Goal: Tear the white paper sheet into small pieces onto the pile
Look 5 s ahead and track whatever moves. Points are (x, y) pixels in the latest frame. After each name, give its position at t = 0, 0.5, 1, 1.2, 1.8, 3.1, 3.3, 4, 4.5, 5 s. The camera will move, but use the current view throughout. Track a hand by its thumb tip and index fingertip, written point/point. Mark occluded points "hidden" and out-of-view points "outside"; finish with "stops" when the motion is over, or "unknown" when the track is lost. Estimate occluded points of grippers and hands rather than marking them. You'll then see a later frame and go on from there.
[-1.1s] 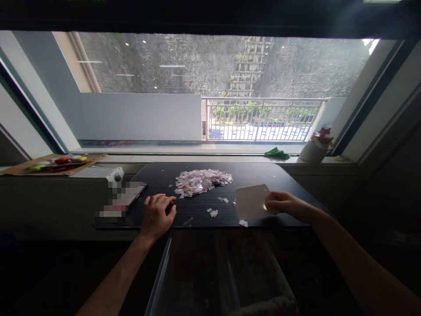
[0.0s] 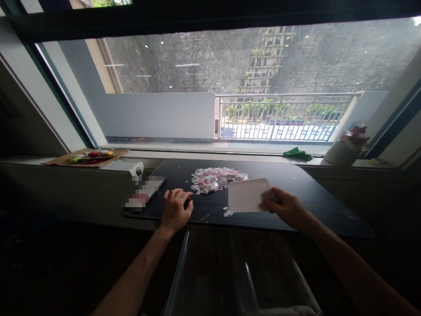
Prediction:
white plastic scraper card: (248, 196) (249, 197) (245, 193) (248, 197) (263, 194) (273, 207) (267, 213) (270, 202) (268, 202) (266, 203)
right hand: (261, 200)/(263, 202) (265, 202)/(266, 203) (259, 198)/(258, 198) (263, 201)/(263, 202) (279, 201)/(284, 203) (286, 217)/(285, 219) (281, 221)/(280, 223) (279, 210)/(280, 211) stops

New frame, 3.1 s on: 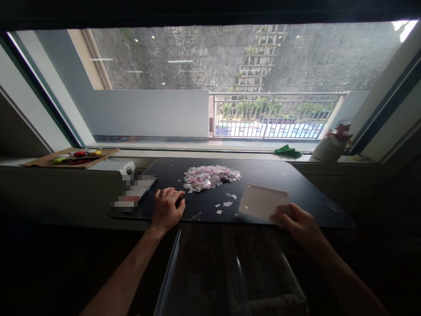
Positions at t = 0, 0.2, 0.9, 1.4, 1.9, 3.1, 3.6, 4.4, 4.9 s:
white plastic scraper card: (263, 203) (258, 208) (261, 198) (259, 198) (257, 199) (261, 201) (249, 192) (237, 191) (273, 197)
right hand: (275, 212)/(274, 213) (270, 216)/(270, 218) (269, 205)/(270, 207) (271, 205)/(272, 207) (270, 205)/(271, 207) (274, 206)/(274, 205) (261, 197)/(263, 197) (252, 195)/(253, 198) (285, 202)/(283, 202)

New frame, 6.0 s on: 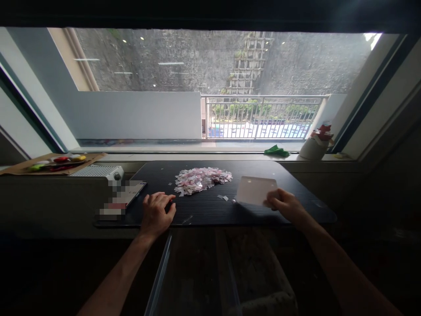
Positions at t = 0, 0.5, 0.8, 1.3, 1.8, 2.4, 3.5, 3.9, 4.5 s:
white plastic scraper card: (257, 191) (260, 191) (249, 205) (263, 188) (258, 211) (247, 208) (231, 204) (235, 213) (251, 195)
right hand: (267, 198)/(267, 197) (270, 199)/(271, 200) (259, 213)/(261, 216) (268, 202)/(271, 202) (261, 222)/(264, 223) (257, 217)/(258, 219) (241, 214)/(243, 214) (248, 220)/(248, 220) (260, 201)/(261, 203)

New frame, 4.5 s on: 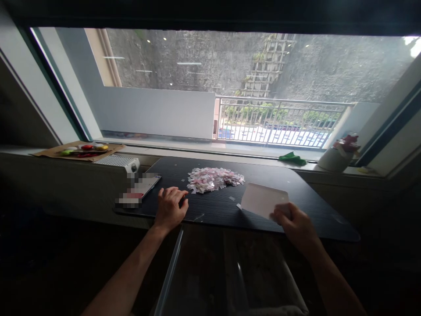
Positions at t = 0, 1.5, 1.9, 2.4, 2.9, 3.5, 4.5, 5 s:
white plastic scraper card: (264, 201) (245, 205) (242, 214) (235, 207) (224, 177) (242, 185) (251, 187) (240, 188)
left hand: (185, 199)/(188, 195) (184, 199)/(188, 194) (184, 199)/(188, 194) (184, 199)/(188, 194) (184, 200)/(188, 195) (186, 192)/(189, 188) stops
right hand: (274, 208)/(275, 211) (256, 214)/(256, 217) (255, 222)/(252, 223) (251, 211)/(248, 212) (234, 184)/(232, 182) (252, 190)/(249, 188) (261, 193)/(258, 191) (252, 192)/(249, 190)

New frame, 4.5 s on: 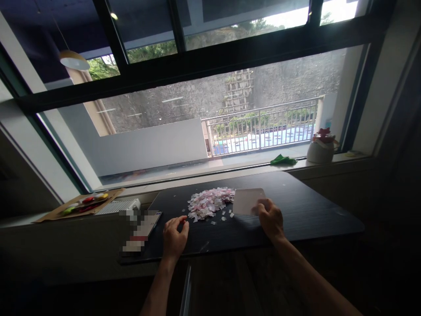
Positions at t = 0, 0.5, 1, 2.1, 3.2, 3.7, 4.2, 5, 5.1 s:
white plastic scraper card: (249, 201) (238, 204) (242, 204) (236, 205) (239, 205) (238, 204) (245, 203) stops
right hand: (260, 205)/(256, 203) (250, 207)/(247, 205) (254, 207)/(249, 204) (250, 208)/(246, 205) (254, 207)/(250, 205) (251, 207)/(248, 205) (258, 205)/(254, 205) (257, 203)/(254, 203) (255, 202)/(253, 201)

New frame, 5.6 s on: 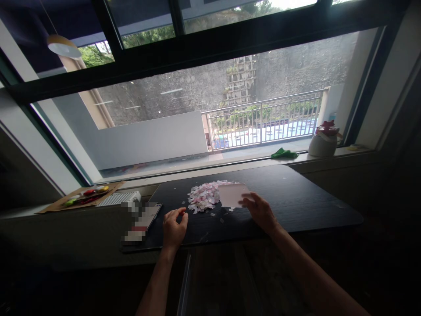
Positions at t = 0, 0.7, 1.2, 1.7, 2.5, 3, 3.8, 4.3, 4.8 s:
white plastic scraper card: (234, 196) (249, 193) (255, 192) (255, 194) (265, 199) (265, 212) (263, 195) (258, 206) (272, 210)
right hand: (244, 199)/(241, 197) (259, 196)/(256, 197) (264, 196)/(262, 194) (263, 197)/(265, 196) (276, 204)/(275, 203) (277, 214)/(277, 212) (274, 200)/(274, 198) (269, 209)/(269, 205) (283, 213)/(282, 209)

